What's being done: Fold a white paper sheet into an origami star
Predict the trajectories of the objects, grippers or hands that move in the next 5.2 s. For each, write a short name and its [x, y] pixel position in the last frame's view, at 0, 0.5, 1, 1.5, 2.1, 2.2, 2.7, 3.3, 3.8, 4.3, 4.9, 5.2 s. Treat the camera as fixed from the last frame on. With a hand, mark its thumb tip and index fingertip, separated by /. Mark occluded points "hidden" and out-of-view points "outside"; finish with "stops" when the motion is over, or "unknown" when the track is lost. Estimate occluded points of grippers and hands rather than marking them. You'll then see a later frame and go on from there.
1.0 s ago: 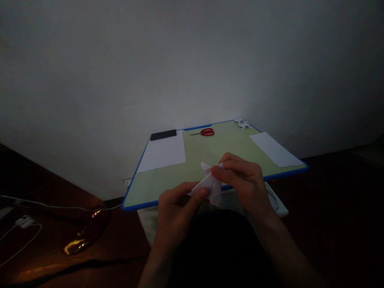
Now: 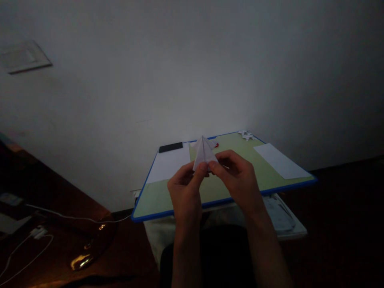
folded white origami paper: [204, 152] [207, 169] [220, 180] [221, 182] [220, 185] [220, 184] [219, 182] [220, 179] [219, 172] [215, 175] [213, 178] [212, 180]
left hand: [207, 163]/[205, 161] [211, 177]/[208, 178] [223, 189]/[221, 189] [224, 189]/[221, 190] [224, 192]/[221, 194] [223, 193]/[221, 194] [214, 185]/[209, 183] [207, 178]/[210, 189] [215, 177]/[214, 172] [210, 174]/[201, 164] [210, 174]/[203, 169] [209, 175]/[203, 170]
right hand: [207, 165]/[211, 165] [218, 169]/[218, 163] [225, 173]/[230, 176] [227, 171]/[230, 177] [228, 169]/[228, 178] [221, 174]/[224, 180] [223, 177]/[229, 159] [224, 172]/[228, 168] [225, 166]/[229, 158] [213, 191]/[213, 184] [210, 187]/[214, 188] [210, 186]/[213, 186]

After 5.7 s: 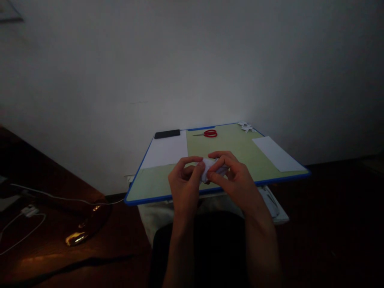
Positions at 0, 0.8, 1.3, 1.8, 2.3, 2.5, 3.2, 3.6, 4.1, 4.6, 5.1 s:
folded white origami paper: [211, 168] [210, 169] [215, 162] [218, 162] [215, 165] [212, 162] [206, 167] [205, 167] [201, 168] stops
left hand: [206, 163]/[203, 161] [205, 163]/[201, 160] [207, 160]/[202, 154] [217, 171]/[209, 157] [212, 166]/[198, 148] [205, 160]/[198, 156] [207, 160]/[207, 164] [205, 159]/[204, 168] [201, 160]/[194, 157] stops
right hand: [207, 173]/[211, 175] [204, 173]/[210, 167] [212, 168]/[222, 143] [226, 165]/[233, 142] [221, 167]/[220, 149] [219, 163]/[220, 147] [212, 170]/[215, 166] [212, 173]/[214, 175] [205, 170]/[215, 163] stops

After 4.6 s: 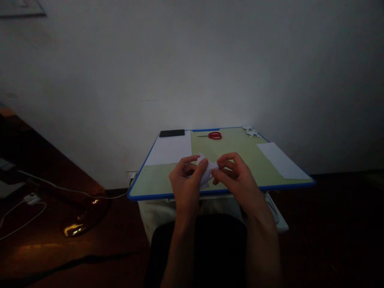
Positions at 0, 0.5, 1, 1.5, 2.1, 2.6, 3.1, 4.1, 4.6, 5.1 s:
folded white origami paper: [208, 169] [208, 169] [208, 168] [214, 163] [218, 165] [218, 169] [219, 170] [216, 156] [210, 152] [209, 163]
left hand: [208, 159]/[201, 159] [209, 160]/[202, 158] [208, 158]/[200, 156] [213, 160]/[209, 160] [212, 163]/[212, 166] [213, 165]/[210, 167] [214, 167]/[210, 171] [219, 162]/[213, 164] [213, 160]/[209, 162] [209, 162]/[203, 160]
right hand: [211, 172]/[221, 163] [211, 171]/[219, 162] [211, 170]/[218, 153] [218, 162]/[225, 154] [226, 162]/[230, 168] [225, 163]/[229, 166] [227, 163]/[231, 171] [219, 163]/[223, 170] [216, 164]/[216, 164] [219, 166]/[222, 150]

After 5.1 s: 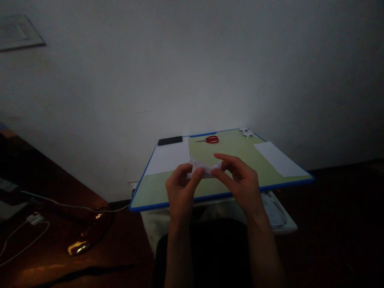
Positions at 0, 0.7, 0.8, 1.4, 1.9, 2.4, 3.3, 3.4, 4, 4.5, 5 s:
folded white origami paper: [203, 170] [203, 170] [203, 170] [207, 169] [209, 171] [200, 180] [199, 183] [198, 183] [199, 184] [201, 183] [204, 187]
left hand: [202, 169]/[197, 167] [210, 171]/[208, 173] [209, 170]/[208, 174] [208, 169]/[210, 169] [207, 172]/[199, 159] [198, 181]/[199, 179] [195, 200]/[197, 187] [195, 199]/[197, 187] [196, 197]/[197, 185] [200, 193]/[194, 179] [204, 195]/[202, 195]
right hand: [213, 172]/[214, 156] [213, 170]/[215, 156] [212, 170]/[214, 157] [214, 168]/[215, 168] [212, 163]/[211, 156] [207, 193]/[200, 181] [206, 196]/[202, 185] [206, 198]/[201, 186] [209, 197]/[202, 186] [206, 186]/[205, 183] [205, 193]/[204, 185]

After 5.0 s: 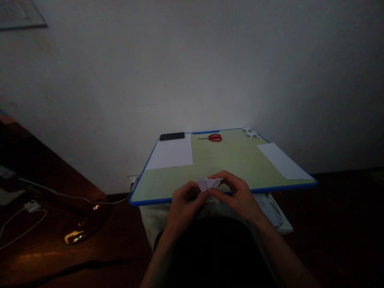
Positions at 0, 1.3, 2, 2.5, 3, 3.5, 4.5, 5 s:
folded white origami paper: [209, 185] [204, 190] [212, 195] [215, 202] [213, 201] [218, 209] [209, 190] [209, 182]
left hand: [209, 193]/[206, 193] [200, 189]/[202, 180] [209, 198]/[211, 192] [210, 203]/[215, 202] [209, 203]/[212, 202] [219, 213]/[222, 211] [208, 190]/[205, 192] [207, 185]/[207, 183]
right hand: [210, 190]/[209, 182] [211, 199]/[202, 185] [216, 199]/[211, 191] [221, 203]/[217, 199] [218, 206]/[213, 199] [221, 208]/[217, 204] [212, 192]/[209, 185] [215, 185]/[209, 180]

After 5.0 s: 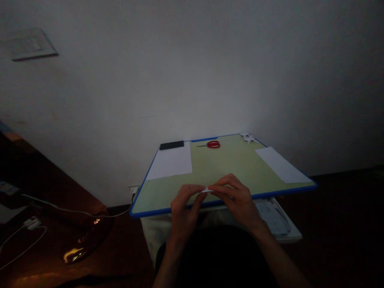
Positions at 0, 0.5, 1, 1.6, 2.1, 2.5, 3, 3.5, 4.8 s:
left hand: [205, 193]/[205, 191] [202, 189]/[198, 179] [206, 192]/[206, 186] [203, 194]/[205, 190] [201, 191]/[202, 196] [199, 193]/[202, 194] [199, 194]/[205, 195] [201, 189]/[205, 193] [200, 187]/[202, 188]
right hand: [213, 193]/[207, 189] [210, 193]/[205, 181] [210, 190]/[207, 187] [211, 194]/[207, 190] [211, 193]/[207, 191] [210, 192]/[208, 193] [210, 193]/[209, 194] [210, 190]/[209, 192] [207, 193]/[208, 189]

